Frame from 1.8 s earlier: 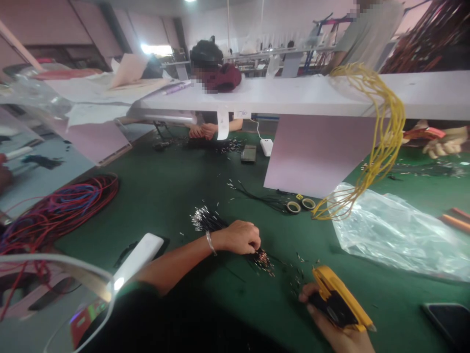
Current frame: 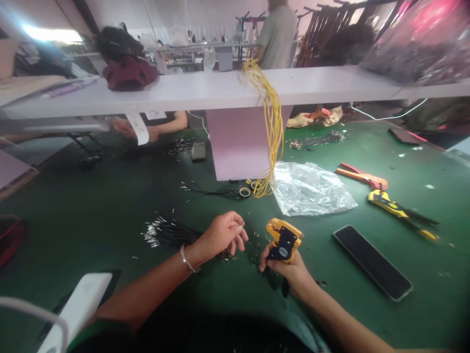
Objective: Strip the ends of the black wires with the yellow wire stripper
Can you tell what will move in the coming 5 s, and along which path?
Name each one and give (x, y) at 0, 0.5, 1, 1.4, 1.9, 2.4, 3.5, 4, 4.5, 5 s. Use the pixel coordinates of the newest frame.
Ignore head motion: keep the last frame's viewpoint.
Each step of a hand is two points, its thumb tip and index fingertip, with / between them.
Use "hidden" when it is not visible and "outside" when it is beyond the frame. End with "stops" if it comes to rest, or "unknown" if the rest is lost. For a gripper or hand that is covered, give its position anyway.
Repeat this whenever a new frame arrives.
yellow and black wire stripper: (283, 245) (279, 244) (285, 244) (284, 247) (277, 261) (273, 258) (274, 260) (274, 259) (275, 258) (282, 249)
single black wire: (242, 230) (258, 233) (257, 233) (266, 247) (260, 252) (256, 251) (255, 252) (256, 253) (261, 254) (264, 252)
left hand: (244, 228)/(244, 226) (268, 233)/(259, 235) (265, 234)/(260, 239) (276, 251)/(269, 254) (269, 262)/(266, 269) (267, 258)/(266, 264) (261, 258)/(263, 265) (261, 257)/(265, 266) (266, 261)/(271, 266) (265, 257)/(265, 257)
right hand: (266, 261)/(266, 257) (265, 263)/(264, 256) (268, 260)/(266, 253) (271, 264)/(270, 262) (275, 262)/(274, 251) (276, 262)/(274, 250) (274, 262)/(272, 252) (274, 262)/(272, 255) (273, 260)/(280, 267) (269, 252)/(276, 263)

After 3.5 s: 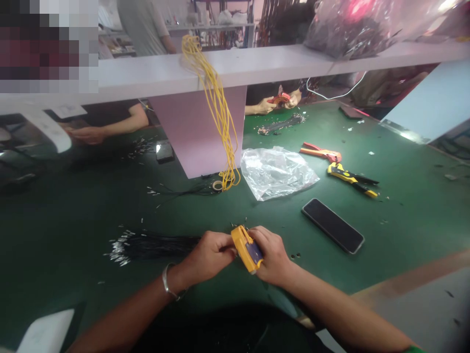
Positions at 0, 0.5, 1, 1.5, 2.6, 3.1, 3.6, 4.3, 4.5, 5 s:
yellow and black wire stripper: (249, 250) (249, 249) (250, 247) (256, 238) (254, 238) (251, 242) stops
single black wire: (230, 247) (230, 248) (236, 248) (238, 245) (220, 225) stops
left hand: (236, 251)/(239, 258) (235, 251)/(240, 259) (240, 253)/(246, 257) (239, 250)/(240, 249) (217, 226)/(220, 229) (218, 227)/(220, 233) (218, 228)/(220, 234) stops
right hand: (249, 252)/(245, 243) (249, 252)/(246, 246) (248, 251)/(255, 255) (244, 243)/(252, 251) (240, 263)/(242, 258) (237, 268)/(241, 265) stops

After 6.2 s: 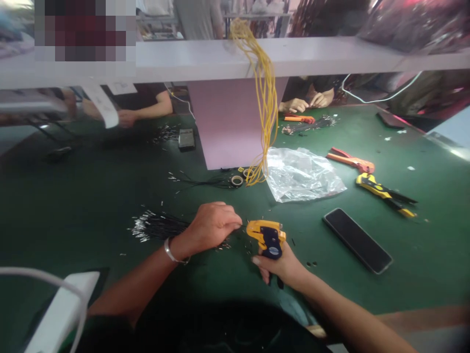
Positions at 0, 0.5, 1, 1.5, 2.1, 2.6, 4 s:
yellow and black wire stripper: (269, 242) (279, 230) (274, 231) (270, 237) (268, 239) stops
single black wire: (242, 223) (236, 215) (237, 213) (239, 216) (240, 219) stops
left hand: (239, 223)/(238, 229) (235, 215)/(233, 222) (234, 212)/(232, 219) (236, 215)/(235, 223) stops
right hand: (249, 260)/(262, 267) (258, 247)/(265, 249) (256, 251)/(261, 251) (252, 259)/(255, 255) (251, 260)/(255, 256) (251, 260)/(256, 256) (250, 256)/(259, 264)

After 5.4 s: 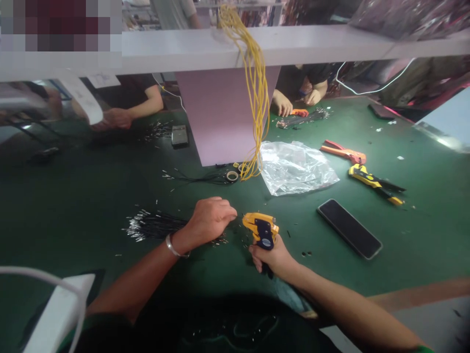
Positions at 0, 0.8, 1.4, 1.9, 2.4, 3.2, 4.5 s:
yellow and black wire stripper: (263, 233) (266, 230) (274, 227) (272, 231) (262, 251) (259, 240) (263, 234)
single black wire: (236, 214) (236, 214) (224, 194) (226, 198) (220, 194) (223, 192) (214, 187)
left hand: (234, 214)/(233, 221) (234, 213)/(234, 220) (223, 201)/(227, 202) (223, 193)/(232, 190) (227, 205)/(232, 208) (229, 201)/(233, 203) (221, 191)/(226, 194)
right hand: (249, 250)/(259, 257) (252, 249)/(261, 251) (257, 246)/(265, 246) (255, 251)/(263, 252) (246, 269)/(251, 269) (246, 258)/(255, 265) (252, 260)/(252, 256)

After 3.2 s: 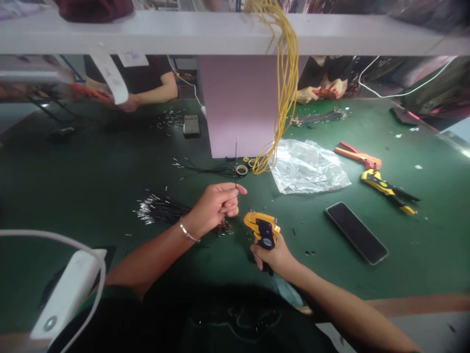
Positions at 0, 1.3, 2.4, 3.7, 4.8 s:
single black wire: (236, 182) (228, 177) stops
left hand: (241, 192)/(245, 194) (234, 182)/(240, 185) stops
right hand: (250, 249)/(259, 257) (258, 251)/(257, 247) (254, 249)/(256, 246) (252, 246)/(257, 247) (252, 244)/(257, 243)

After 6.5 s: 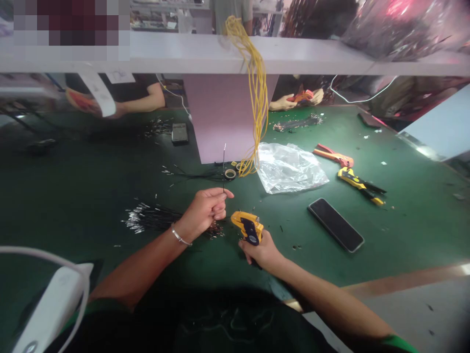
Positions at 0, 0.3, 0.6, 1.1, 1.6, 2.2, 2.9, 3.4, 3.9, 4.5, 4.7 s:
yellow and black wire stripper: (249, 229) (250, 228) (250, 227) (247, 233) (243, 234) (240, 231) (241, 231) (254, 226) (258, 225) (255, 228) (254, 229)
single black wire: (223, 187) (223, 187) (223, 186) (222, 187) (220, 184) (219, 184) (219, 183) (214, 183) (212, 180) (215, 181) (216, 182)
left hand: (230, 196)/(231, 197) (230, 194)/(231, 196) (230, 195)/(231, 196) (229, 197)/(232, 197) (227, 195)/(229, 195) (226, 195)/(228, 195) (229, 193)/(229, 193) (223, 189)/(226, 190) (220, 186)/(223, 186) (222, 187)/(226, 188) (224, 188)/(228, 189)

